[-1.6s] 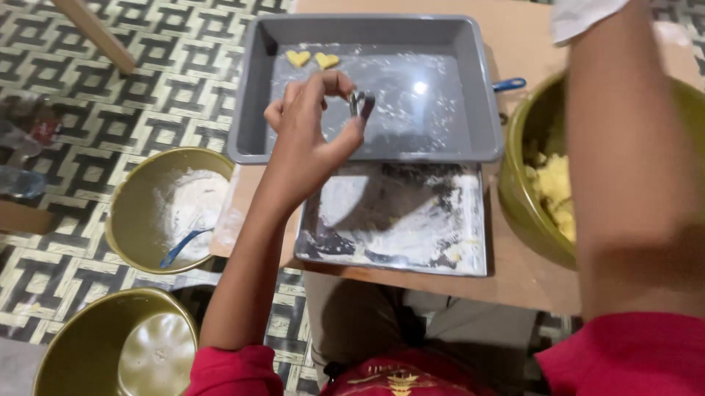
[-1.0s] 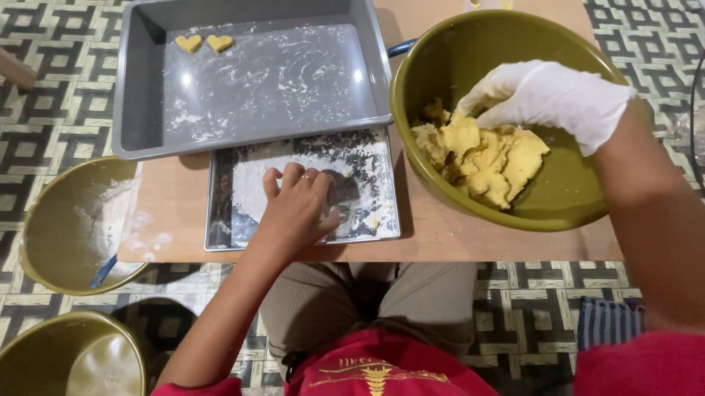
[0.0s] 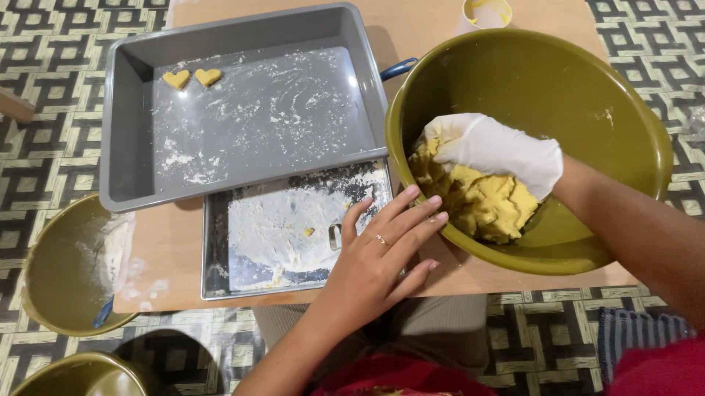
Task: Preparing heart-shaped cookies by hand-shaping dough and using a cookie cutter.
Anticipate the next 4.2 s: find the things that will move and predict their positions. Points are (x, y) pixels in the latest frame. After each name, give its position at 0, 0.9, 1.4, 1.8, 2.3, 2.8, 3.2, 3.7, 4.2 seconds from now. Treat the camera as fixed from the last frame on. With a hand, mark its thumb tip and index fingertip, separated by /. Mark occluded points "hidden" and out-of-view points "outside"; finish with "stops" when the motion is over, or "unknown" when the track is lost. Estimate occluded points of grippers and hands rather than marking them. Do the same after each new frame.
small piece of yellow dough: hidden (443, 150) (468, 110) (456, 119) (441, 148) (459, 149) (466, 132) (469, 127) (473, 137)
right hand: (436, 156)/(420, 154) (444, 158)/(432, 154) (444, 120)/(437, 120) (439, 131)/(429, 129) (442, 163)/(436, 158) (438, 171)/(425, 156) (447, 156)/(426, 138) (436, 146)/(462, 147) (464, 157)/(449, 142)

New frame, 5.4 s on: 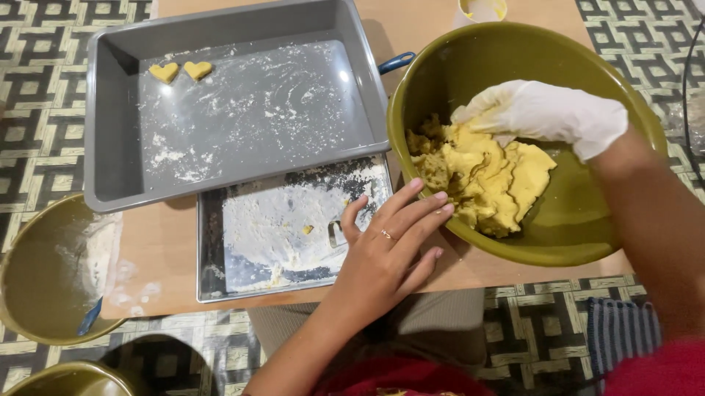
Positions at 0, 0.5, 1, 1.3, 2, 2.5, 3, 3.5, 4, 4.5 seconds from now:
small piece of yellow dough: (479, 117) (480, 109) (496, 105) (498, 98) (449, 110) (445, 111) (449, 105) (455, 98) (451, 117) (470, 96)
left hand: (436, 245)/(449, 211) (434, 238)/(450, 209) (437, 251)/(454, 219) (445, 246)/(464, 216) (445, 235)/(460, 205) (439, 233)/(452, 204) stops
right hand: (466, 133)/(456, 128) (469, 116)/(467, 110) (470, 131)/(479, 121) (472, 115)/(486, 112) (440, 130)/(426, 114) (436, 124)/(425, 113) (439, 116)/(437, 108) (434, 117)/(444, 100) (442, 138)/(428, 117) (444, 95)/(435, 100)

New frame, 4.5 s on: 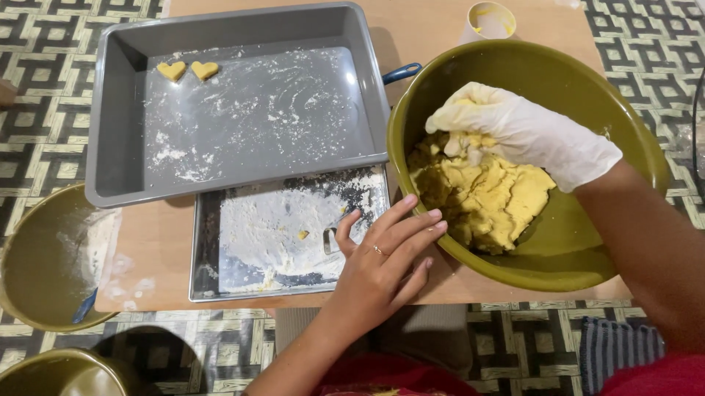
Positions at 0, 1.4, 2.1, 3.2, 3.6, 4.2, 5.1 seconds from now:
small piece of yellow dough: (465, 119) (483, 122) (499, 108) (482, 113) (480, 94) (495, 121) (488, 91)
right hand: (439, 115)/(431, 120) (461, 82)/(461, 131) (481, 65)/(452, 88) (451, 91)/(445, 123) (468, 75)/(457, 97) (459, 101)/(439, 69) (463, 87)/(466, 96)

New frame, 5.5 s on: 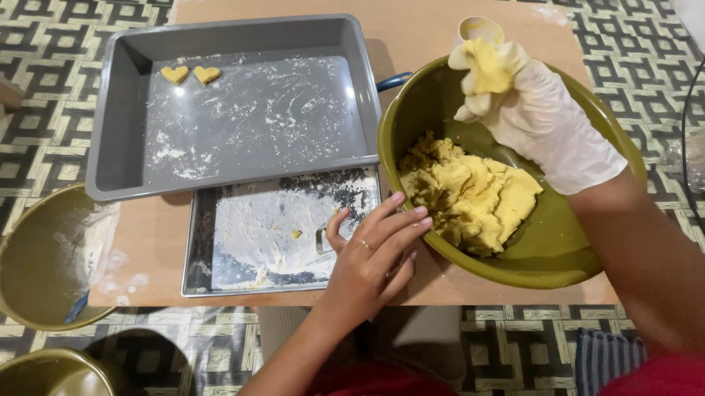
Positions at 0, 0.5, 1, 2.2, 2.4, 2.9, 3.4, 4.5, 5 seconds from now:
small piece of yellow dough: (487, 66) (487, 93) (464, 85) (493, 89) (493, 96) (476, 89) (488, 103) (561, 226) (518, 183)
left hand: (407, 247)/(428, 224) (409, 246)/(428, 224) (405, 244)/(428, 223) (406, 242)/(426, 221) (406, 244)/(426, 221) (406, 243)/(425, 220) (405, 244)/(425, 221) (394, 263)/(413, 239) (396, 267)/(414, 239)
right hand: (487, 55)/(463, 60) (471, 78)/(455, 72) (462, 69)/(440, 70) (490, 49)/(488, 81) (482, 53)/(475, 76) (479, 77)/(471, 69) (495, 49)/(480, 80) (623, 176)/(600, 152) (562, 186)/(536, 163)

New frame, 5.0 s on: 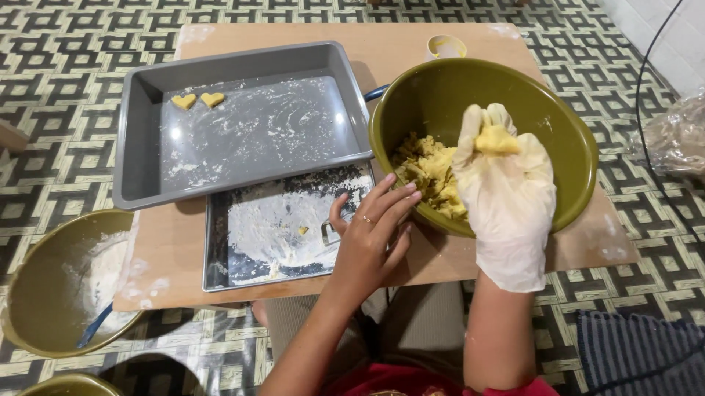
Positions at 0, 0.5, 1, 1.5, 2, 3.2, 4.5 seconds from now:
small piece of yellow dough: (497, 140) (529, 150) (528, 130) (537, 153) (523, 127) (449, 87) (457, 84)
right hand: (531, 136)/(509, 121) (562, 130)/(547, 110) (541, 129)/(543, 124) (582, 116)/(548, 96) (544, 129)/(515, 111) (444, 89)/(431, 91) (445, 85)/(436, 79)

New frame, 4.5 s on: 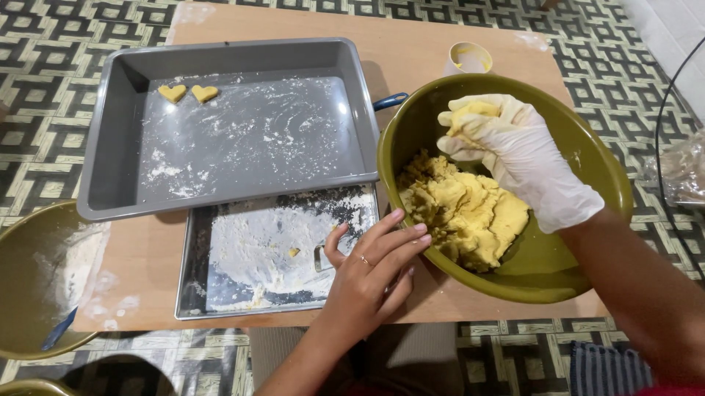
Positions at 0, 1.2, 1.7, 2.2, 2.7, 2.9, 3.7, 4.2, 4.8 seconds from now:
small piece of yellow dough: (474, 117) (476, 122) (496, 107) (482, 106) (483, 110) (484, 112) (477, 116) (476, 127) (481, 122)
right hand: (459, 117)/(449, 107) (482, 97)/(463, 111) (464, 115)/(472, 110) (464, 119)/(460, 104) (465, 125)/(463, 104) (464, 127)/(465, 105) (470, 117)/(461, 104) (468, 109)/(455, 126) (478, 104)/(460, 117)

